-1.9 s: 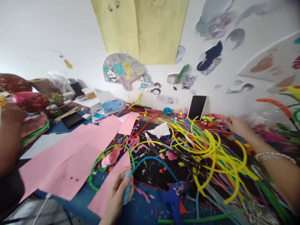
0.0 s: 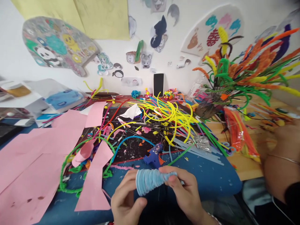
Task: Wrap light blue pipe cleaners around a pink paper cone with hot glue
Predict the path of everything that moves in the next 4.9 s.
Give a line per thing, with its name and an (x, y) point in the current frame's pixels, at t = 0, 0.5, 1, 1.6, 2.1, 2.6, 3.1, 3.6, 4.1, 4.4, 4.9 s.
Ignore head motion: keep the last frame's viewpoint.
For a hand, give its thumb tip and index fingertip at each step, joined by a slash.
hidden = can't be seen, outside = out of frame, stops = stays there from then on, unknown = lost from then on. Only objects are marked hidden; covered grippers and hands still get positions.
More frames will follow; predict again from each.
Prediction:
light blue pipe-cleaner-wrapped paper cone: (151, 180) (152, 189) (150, 179) (147, 185) (145, 194) (145, 188) (134, 183) (133, 175) (127, 171) (123, 166) (100, 142)
short light blue pipe cleaner piece: (179, 179) (166, 176) (154, 172) (149, 175) (152, 176) (155, 177) (179, 169) (181, 167) stops
dark blue hot glue gun: (154, 157) (154, 157) (154, 157) (154, 157) (154, 157) (154, 157) (154, 157) (156, 156) (165, 163) (152, 162) (155, 160)
long bright blue pipe cleaner: (130, 137) (130, 137) (130, 137) (130, 137) (130, 137) (130, 137) (130, 137) (130, 137) (196, 121) (196, 165) (81, 123)
left hand: (145, 194)/(148, 185) (138, 182)/(145, 171) (151, 171)/(154, 167) (144, 174)/(145, 174) (148, 175)/(155, 196) (142, 171)/(153, 181) (135, 174)/(137, 174) (135, 170)/(138, 168) (128, 166)/(133, 163) (131, 165)/(136, 161) (103, 137)/(110, 140)
right hand: (167, 173)/(154, 172) (156, 168)/(147, 175) (159, 171)/(148, 162) (151, 175)/(148, 178) (149, 185)/(155, 180) (157, 174)/(160, 180) (183, 167)/(183, 171) (155, 170)/(160, 155) (171, 171)/(164, 175) (155, 173)/(154, 163) (157, 172)/(156, 164)

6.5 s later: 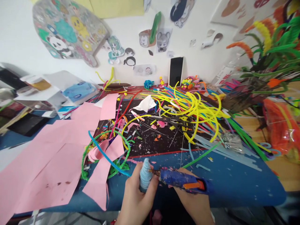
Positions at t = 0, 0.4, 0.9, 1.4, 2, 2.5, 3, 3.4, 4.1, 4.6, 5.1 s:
light blue pipe-cleaner-wrapped paper cone: (145, 175) (145, 179) (134, 180) (162, 180) (160, 189) (159, 194) (156, 172) (165, 168) (167, 173) (167, 174) (164, 179)
short light blue pipe cleaner piece: (203, 167) (203, 167) (203, 167) (197, 171) hidden hidden (174, 184) (178, 169) (172, 166) (170, 170) (168, 173)
dark blue hot glue gun: (180, 180) (183, 179) (161, 154) (163, 152) stops
left hand: (154, 174)/(155, 172) (154, 178)/(154, 182) (143, 179)/(141, 181) (180, 182)/(171, 185) (179, 190)/(168, 193) (172, 186)/(167, 193) (177, 178)/(163, 178) (176, 171)/(172, 168) (170, 171)/(172, 168) (163, 169)/(163, 163) (163, 168)/(168, 176)
right hand: (170, 173)/(172, 187) (172, 175)/(173, 187) (170, 167)/(169, 150) (203, 172)/(198, 173) (178, 190)/(181, 198) (173, 184)/(175, 189) (176, 186)/(175, 189) (187, 169)/(184, 174) (178, 165)/(177, 169) (179, 167)/(173, 169) (174, 174)/(171, 176)

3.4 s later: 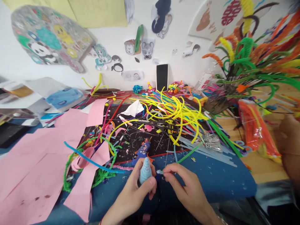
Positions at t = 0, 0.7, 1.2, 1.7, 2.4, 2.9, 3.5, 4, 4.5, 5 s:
light blue pipe-cleaner-wrapped paper cone: (146, 173) (149, 177) (148, 178) (144, 183) (143, 196) (142, 201) (143, 195) (140, 193) (136, 185) (127, 167)
short light blue pipe cleaner piece: (160, 172) (154, 170) (151, 173) (148, 177) (148, 183) hidden hidden (150, 183) (141, 170) (125, 156)
black scissors: (163, 124) (163, 124) (163, 124) (163, 124) (163, 124) (163, 124) (163, 124) (163, 124) (162, 126) (171, 140)
left hand: (154, 174)/(154, 172) (151, 175)/(154, 172) (146, 173)/(148, 167) (143, 172)/(149, 180) (140, 182)/(151, 197) (142, 183)/(149, 205) (141, 179)/(148, 188) (140, 175)/(148, 193) (132, 170)/(138, 178) (116, 161)/(126, 159)
right hand: (167, 171)/(163, 177) (158, 168)/(155, 173) (158, 170)/(152, 173) (153, 177)/(149, 180) (148, 183)/(150, 183) (147, 186)/(150, 188) (148, 183)/(149, 185) (152, 164)/(150, 168) (168, 130)/(168, 128) (176, 154)/(179, 143)

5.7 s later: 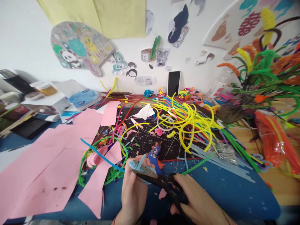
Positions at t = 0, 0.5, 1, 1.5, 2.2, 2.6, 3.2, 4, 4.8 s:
light blue pipe-cleaner-wrapped paper cone: (143, 173) (144, 174) (148, 173) (149, 174) (165, 167) (177, 178) (178, 184) (172, 181) (177, 182)
short light blue pipe cleaner piece: (142, 161) (144, 162) (149, 162) (150, 163) hidden hidden hidden hidden hidden
black scissors: (164, 183) (166, 187) (166, 186) (165, 187) (187, 145) (188, 148) stops
left hand: (134, 168)/(139, 166) (137, 166)/(141, 165) (142, 166)/(145, 163) (143, 167)/(146, 163) (160, 164)/(163, 164) (173, 181)/(176, 177) (175, 191)/(177, 185) (164, 172)/(169, 174) (175, 177)/(175, 178)
right hand: (172, 204)/(170, 197) (171, 205)/(177, 206) (173, 210)/(175, 206) (168, 208)/(173, 206) (196, 160)/(195, 153) (188, 188)/(205, 201) (183, 186)/(196, 195) (190, 183)/(190, 188) (179, 190)/(179, 174)

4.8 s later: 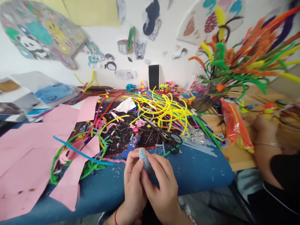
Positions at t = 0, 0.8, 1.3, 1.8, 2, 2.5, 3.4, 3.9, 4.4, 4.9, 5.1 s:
light blue pipe-cleaner-wrapped paper cone: (145, 161) (160, 204) (151, 150) (149, 167) (150, 170) (151, 171) (143, 182) (141, 176) (139, 177) (136, 183) (135, 187)
left hand: (143, 157)/(145, 159) (152, 218)/(152, 199) (139, 152)/(147, 149) (138, 169)/(140, 170) (139, 168)/(139, 170) (137, 169)/(142, 168) (132, 172)/(143, 166) (129, 157)/(134, 166) (124, 153)/(131, 167) (120, 152)/(118, 173) (121, 153)/(120, 173)
right hand: (146, 167)/(145, 153) (158, 205)/(164, 192) (151, 153)/(153, 143) (148, 174)/(154, 156) (149, 177)/(156, 159) (150, 180)/(160, 167) (150, 167)/(138, 171) (153, 165)/(137, 170) (140, 175)/(137, 180) (137, 181)/(134, 178) (136, 182)/(136, 187)

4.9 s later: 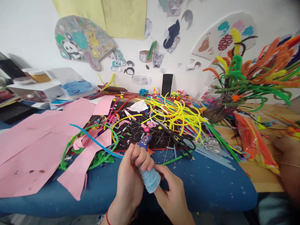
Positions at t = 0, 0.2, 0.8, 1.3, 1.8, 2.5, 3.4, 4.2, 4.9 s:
light blue pipe-cleaner-wrapped paper cone: (150, 178) (149, 181) (153, 184) (154, 182) (156, 191) (156, 188) (150, 176) (149, 190) (151, 189)
left hand: (137, 142)/(135, 161) (137, 143)/(137, 162) (142, 167)/(153, 179) (151, 190)/(162, 187) (166, 210)/(164, 184) (163, 198)/(166, 183) (150, 179)/(149, 163) (145, 182)/(144, 178) (145, 176)/(149, 171)
right hand: (149, 177)/(146, 174) (150, 178)/(149, 184) (152, 179)/(159, 203) (159, 187)/(158, 181) (170, 203)/(160, 175) (162, 196)/(154, 175) (153, 190)/(159, 171) (156, 191)/(154, 188) (155, 190)/(148, 193)

